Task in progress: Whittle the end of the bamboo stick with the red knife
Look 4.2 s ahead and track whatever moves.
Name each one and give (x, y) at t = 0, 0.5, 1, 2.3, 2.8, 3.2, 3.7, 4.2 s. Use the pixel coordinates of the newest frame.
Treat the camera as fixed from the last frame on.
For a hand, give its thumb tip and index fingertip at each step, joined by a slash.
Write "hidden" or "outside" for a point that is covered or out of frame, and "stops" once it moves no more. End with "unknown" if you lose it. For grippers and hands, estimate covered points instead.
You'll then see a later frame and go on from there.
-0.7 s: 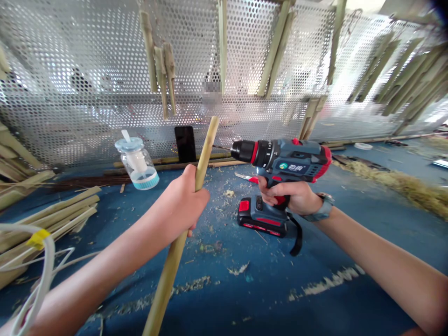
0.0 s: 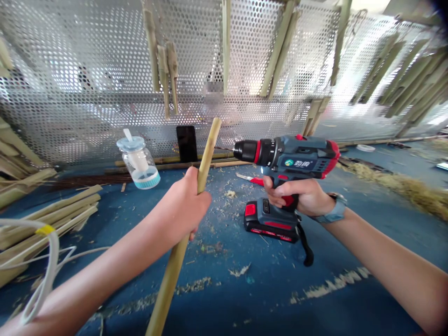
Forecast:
gray and red cordless drill: (289, 175) (289, 176) (290, 177) (293, 177) (287, 176) (284, 181) stops
right hand: (275, 194)/(268, 188) (275, 194)/(268, 188) (274, 192)/(267, 188) (273, 191)/(267, 189) (273, 195)/(265, 189) (267, 196)/(262, 194) stops

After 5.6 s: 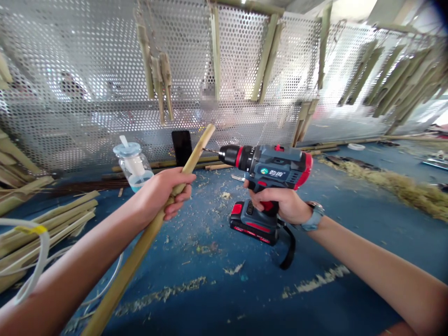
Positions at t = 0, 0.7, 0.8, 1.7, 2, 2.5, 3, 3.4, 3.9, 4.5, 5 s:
long bamboo stick: (155, 225) (154, 225) (153, 225) (146, 228) (139, 224) (149, 225) (149, 225) (149, 227) stops
left hand: (197, 175)/(182, 193) (197, 175)/(181, 195) (197, 175)/(181, 195) (191, 176)/(180, 191) (183, 170)/(167, 186) (192, 179)/(175, 200) (193, 173)/(179, 191) (192, 173)/(179, 195) (193, 177)/(181, 193) (195, 175)/(180, 194) (194, 173)/(180, 195)
right hand: (253, 195)/(243, 192) (258, 194)/(261, 200) (258, 194)/(258, 199) (259, 196)/(264, 204) (263, 194)/(251, 189) (261, 194)/(257, 197) (260, 194)/(249, 193) (258, 193)/(256, 201) (259, 196)/(264, 205) (259, 197)/(268, 206) (259, 198)/(269, 210)

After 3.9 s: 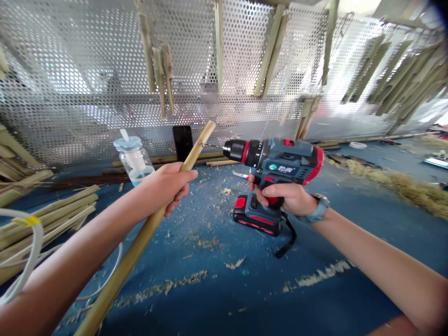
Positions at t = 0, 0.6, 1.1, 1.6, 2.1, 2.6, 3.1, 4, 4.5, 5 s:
long bamboo stick: (151, 224) (151, 223) (151, 223) (149, 224) (155, 226) (159, 226) (162, 227) (165, 228) stops
left hand: (195, 171)/(183, 187) (197, 170)/(183, 188) (196, 168)/(182, 189) (196, 168)/(182, 186) (196, 175)/(187, 184) (197, 178)/(189, 183) (198, 178)/(189, 184) (199, 180)/(192, 185) stops
right hand: (261, 191)/(267, 201) (262, 192)/(271, 201) (262, 193)/(271, 205) (262, 193)/(272, 206) (258, 194)/(248, 186) (259, 193)/(256, 191) stops

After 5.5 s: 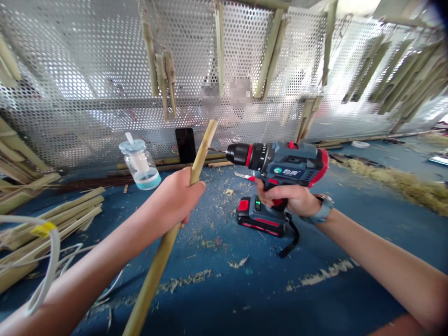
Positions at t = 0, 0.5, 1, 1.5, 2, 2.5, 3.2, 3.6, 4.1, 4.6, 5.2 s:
long bamboo stick: (171, 231) (172, 230) (173, 232) (175, 232) (173, 232) (173, 232) (174, 232) (175, 232) (174, 232) (173, 233) (157, 226)
left hand: (201, 183)/(196, 188) (200, 184)/(195, 188) (202, 186)/(195, 192) (203, 186)/(196, 192) (201, 187)/(196, 193) (201, 186)/(196, 194) (202, 187)/(198, 193) (202, 187)/(198, 193) (205, 182)/(198, 189) (207, 179)/(199, 188) (202, 172)/(200, 179)

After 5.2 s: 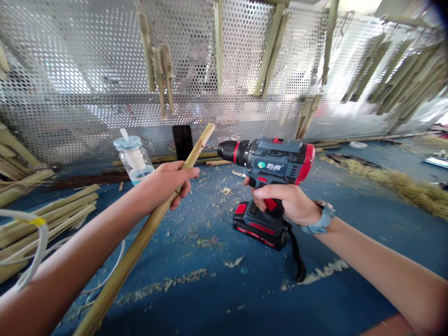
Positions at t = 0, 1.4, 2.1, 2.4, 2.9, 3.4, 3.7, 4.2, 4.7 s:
long bamboo stick: (151, 225) (149, 230) (155, 225) (157, 225) (159, 225) (161, 225) (162, 224) (167, 222) (167, 224)
gray and red cordless drill: (270, 180) (248, 161) stops
left hand: (198, 170)/(196, 177) (195, 175)/(190, 184) (192, 176)/(182, 182) (192, 177)/(182, 183) (189, 175)/(184, 182) (196, 173)/(193, 183) stops
right hand: (253, 191)/(246, 189) (240, 175)/(236, 174) (244, 175)/(242, 175) (245, 177)/(247, 178) (244, 177)/(247, 179) (242, 176)/(253, 181) (242, 175)/(253, 182) (244, 176)/(244, 177) (244, 176)/(238, 175)

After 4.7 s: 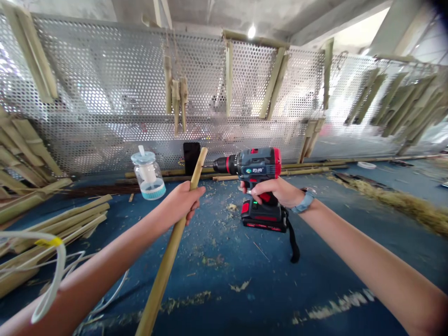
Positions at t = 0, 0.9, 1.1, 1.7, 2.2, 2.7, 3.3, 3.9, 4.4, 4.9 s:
long bamboo stick: (175, 239) (175, 240) (175, 240) (165, 240) (149, 239) (148, 238) (191, 254) (212, 255) (165, 236) (152, 226)
gray and red cordless drill: (258, 180) (258, 181) (259, 180) (257, 180) (257, 179) (258, 178) (261, 176) (278, 169) (277, 167) (259, 179)
left hand: (207, 188)/(203, 201) (207, 187)/(202, 201) (206, 187)/(202, 201) (204, 182)/(201, 196) (193, 183)/(189, 191) (193, 176)/(190, 185) (229, 213)/(218, 216) (239, 233)/(223, 237) (202, 193)/(196, 198) (191, 180)/(188, 182)
right hand: (251, 194)/(246, 193) (252, 193)/(249, 194) (251, 194)/(246, 194) (249, 192)/(245, 191) (250, 192)/(245, 191) (251, 189)/(245, 187) (246, 172)/(249, 170) (262, 169)/(268, 166) (265, 171)/(267, 167) (250, 188)/(249, 188)

